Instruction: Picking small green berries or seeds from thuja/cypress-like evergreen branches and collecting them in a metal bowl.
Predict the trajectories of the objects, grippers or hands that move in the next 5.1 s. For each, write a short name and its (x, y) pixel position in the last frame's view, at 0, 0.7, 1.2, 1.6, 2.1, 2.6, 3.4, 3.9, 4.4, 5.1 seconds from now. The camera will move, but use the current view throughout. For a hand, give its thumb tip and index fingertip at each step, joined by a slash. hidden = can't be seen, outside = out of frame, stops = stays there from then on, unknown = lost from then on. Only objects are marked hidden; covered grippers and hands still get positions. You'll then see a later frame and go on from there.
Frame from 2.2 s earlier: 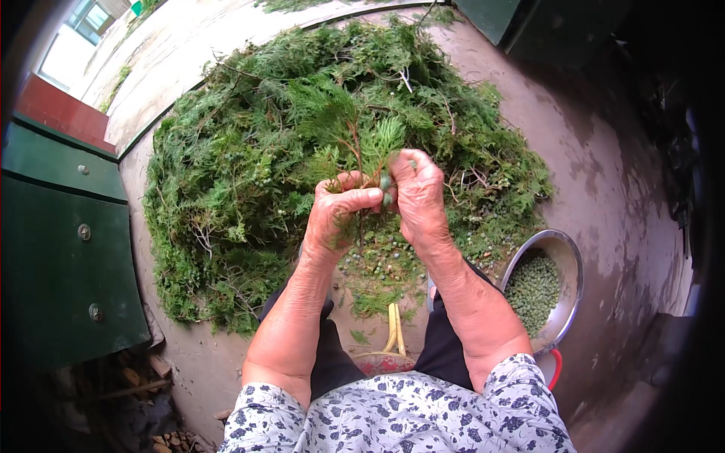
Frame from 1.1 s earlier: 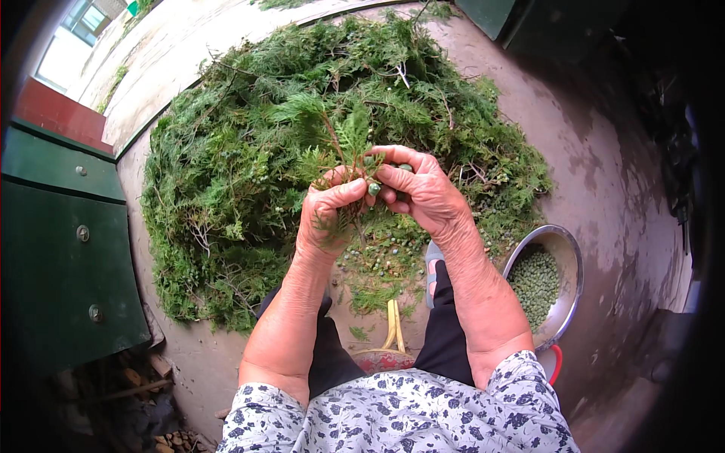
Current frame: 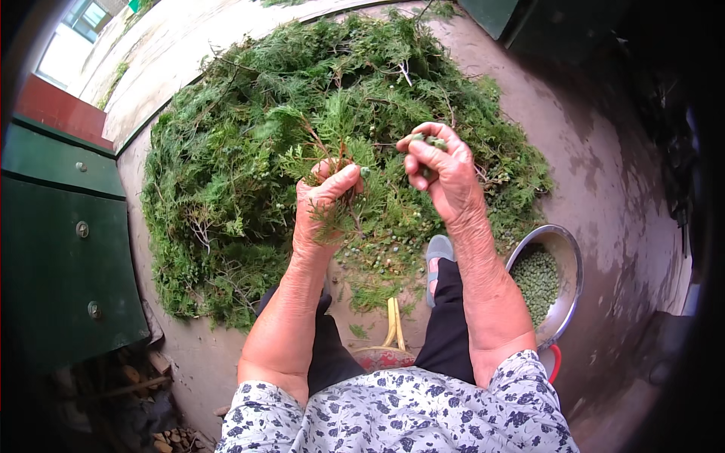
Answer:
leafy thuja sprig: (328, 153) (337, 159) (334, 159) (354, 156) (366, 148) (368, 151) (338, 167) (358, 149) (357, 180) (272, 82)
left hand: (353, 170)/(351, 171) (349, 162)/(357, 162) (342, 163)/(352, 146) (367, 168)/(371, 141) (375, 175)/(380, 149) (394, 190)/(391, 153) (312, 157)/(336, 171) (374, 165)/(381, 163) (295, 150)/(292, 141) (241, 163)/(243, 154)
right hand: (414, 143)/(414, 132) (432, 142)/(431, 136) (568, 264)/(574, 256) (571, 255)/(573, 247) (388, 196)/(388, 173) (443, 166)/(450, 160) (499, 232)/(500, 217) (401, 212)/(397, 221) (409, 233)/(412, 235) (368, 126)/(369, 108)

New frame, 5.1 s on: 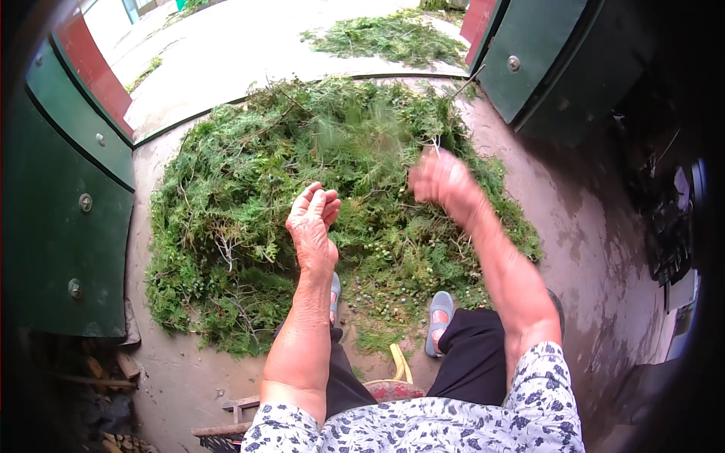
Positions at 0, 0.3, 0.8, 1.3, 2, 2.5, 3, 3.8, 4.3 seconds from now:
thuja sprig with berry cluster: hidden hidden hidden hidden (370, 256) (384, 259) (408, 237) (417, 232) (421, 222)
left hand: (319, 190)/(318, 184) (322, 190)/(322, 184) (289, 192)/(290, 187) (285, 187)/(289, 186) (309, 198)/(315, 193) (319, 202)/(323, 195) (382, 231)/(373, 201) (413, 243)/(414, 231) (420, 225)/(420, 229)
right hand: (434, 187)/(430, 173) (387, 191)/(381, 184) (392, 290)/(391, 292) (407, 282)/(405, 284) (374, 261)/(368, 252) (398, 262)/(396, 259) (430, 237)/(425, 231) (438, 220)/(431, 211) (435, 219)/(429, 207)

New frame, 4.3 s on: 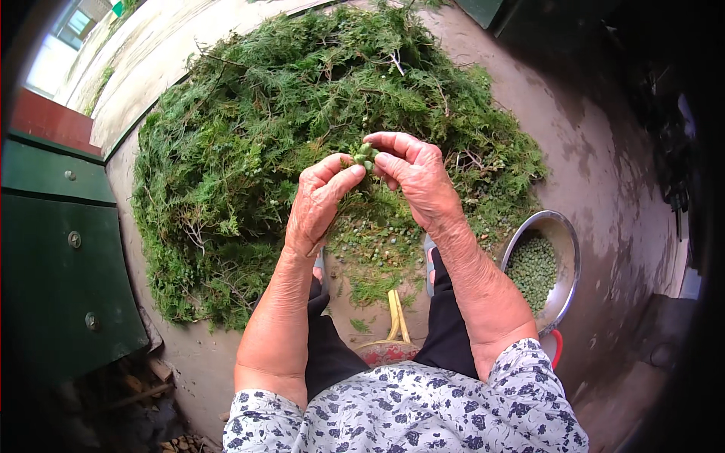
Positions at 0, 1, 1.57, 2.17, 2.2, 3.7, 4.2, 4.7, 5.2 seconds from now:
thuja sprig with berry cluster: (360, 164) (359, 163) (353, 186) (315, 189) (316, 189) (346, 178) (359, 189) (349, 199) (310, 190)
left hand: (358, 168)/(362, 173) (361, 167)/(366, 172) (364, 172)/(368, 182) (261, 149)/(286, 168) (264, 148)/(289, 169) (363, 177)/(368, 178) (372, 181)/(371, 184) (351, 176)/(354, 182) (267, 166)/(285, 170)
right hand: (379, 156)/(368, 141) (370, 149)/(366, 142) (383, 130)/(378, 151) (372, 143)/(359, 157) (366, 147)/(354, 163) (360, 158)/(372, 146) (387, 143)/(379, 169) (413, 133)/(395, 154) (410, 137)/(402, 158)

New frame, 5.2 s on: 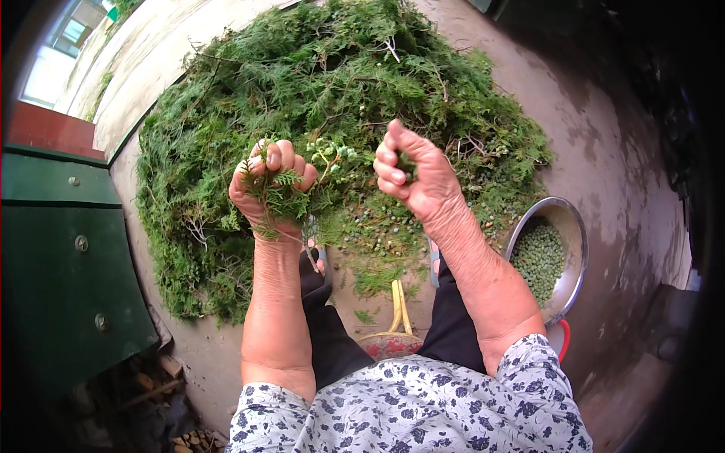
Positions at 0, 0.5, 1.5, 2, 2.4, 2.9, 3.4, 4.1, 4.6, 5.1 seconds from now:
thuja sprig with berry cluster: (297, 183) (318, 180) (341, 154) (346, 152) (356, 151) (349, 157) (355, 176) (410, 217) (441, 240) (428, 291)
left hand: (252, 162)/(271, 165) (278, 164)/(293, 165) (337, 154)/(340, 149) (349, 157)/(348, 159) (351, 164)/(353, 163) (341, 155)/(343, 155) (354, 164)/(355, 172) (405, 215)/(403, 218) (436, 235)/(436, 234) (431, 288)/(428, 279)
right hand: (399, 125)/(391, 147) (337, 173)/(337, 183) (339, 176)/(343, 173) (356, 154)/(356, 156) (365, 150)/(360, 152) (394, 116)/(383, 123) (345, 155)/(359, 140) (456, 156)/(446, 171) (462, 232)/(453, 223) (585, 251)/(591, 243)

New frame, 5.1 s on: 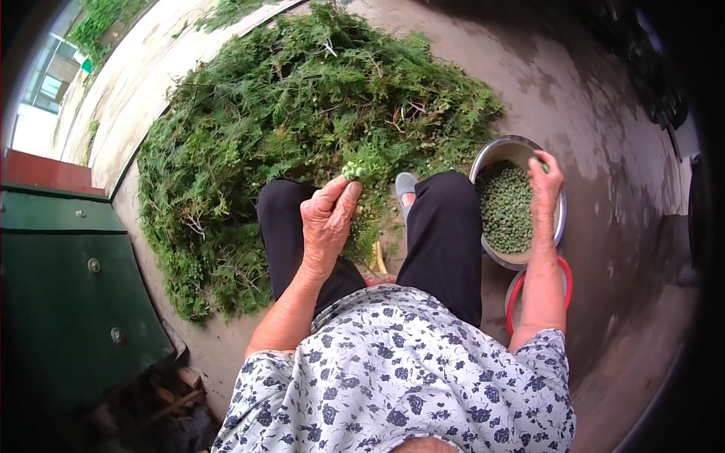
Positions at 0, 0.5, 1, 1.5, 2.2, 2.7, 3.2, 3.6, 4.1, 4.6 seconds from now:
thuja sprig with berry cluster: (356, 193) (323, 230) (344, 232) (369, 239) (373, 249) (374, 242) (369, 236) (369, 248) (364, 244) (342, 272)
left hand: (355, 187)/(354, 184) (319, 232)/(312, 224) (340, 239)/(337, 231) (364, 250)/(365, 235) (376, 250)/(372, 248) (376, 251)/(371, 246) (357, 250)/(365, 240) (365, 247)/(362, 241) (364, 249)/(358, 239) (341, 238)/(343, 238)
right hand: (531, 159)/(537, 151) (578, 203)/(582, 199) (528, 176)/(527, 168) (356, 254)/(375, 224) (369, 231)/(379, 232) (400, 207)/(390, 223) (365, 245)/(367, 220) (375, 236)/(369, 228) (393, 216)/(382, 221) (536, 185)/(535, 180)

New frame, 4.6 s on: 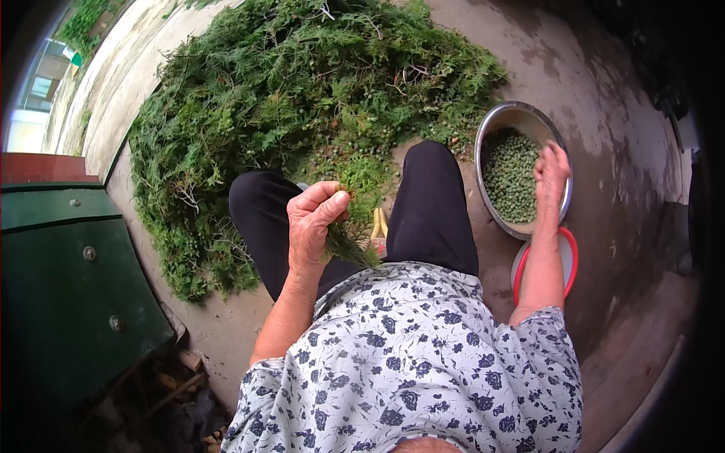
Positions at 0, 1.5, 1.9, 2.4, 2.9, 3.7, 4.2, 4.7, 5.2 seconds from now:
thuja sprig with berry cluster: (346, 232) (328, 193) (323, 160) (313, 148) (217, 14) hidden hidden hidden hidden
left hand: (344, 193)/(347, 194) (317, 159)/(320, 160) (284, 129)/(285, 130) (229, 106)/(230, 106) (199, 99)/(199, 99) (201, 88)/(204, 89) (174, 99)/(180, 99) (143, 147)/(146, 144) (204, 224)/(204, 223)
right hand: (546, 149)/(545, 144) (520, 147)/(519, 135) (481, 143)/(475, 135) (362, 149)/(361, 144) (287, 37)/(292, 37) (357, 165)/(357, 166) (380, 162)/(381, 164) (372, 169)/(373, 171) (393, 179)/(392, 181)

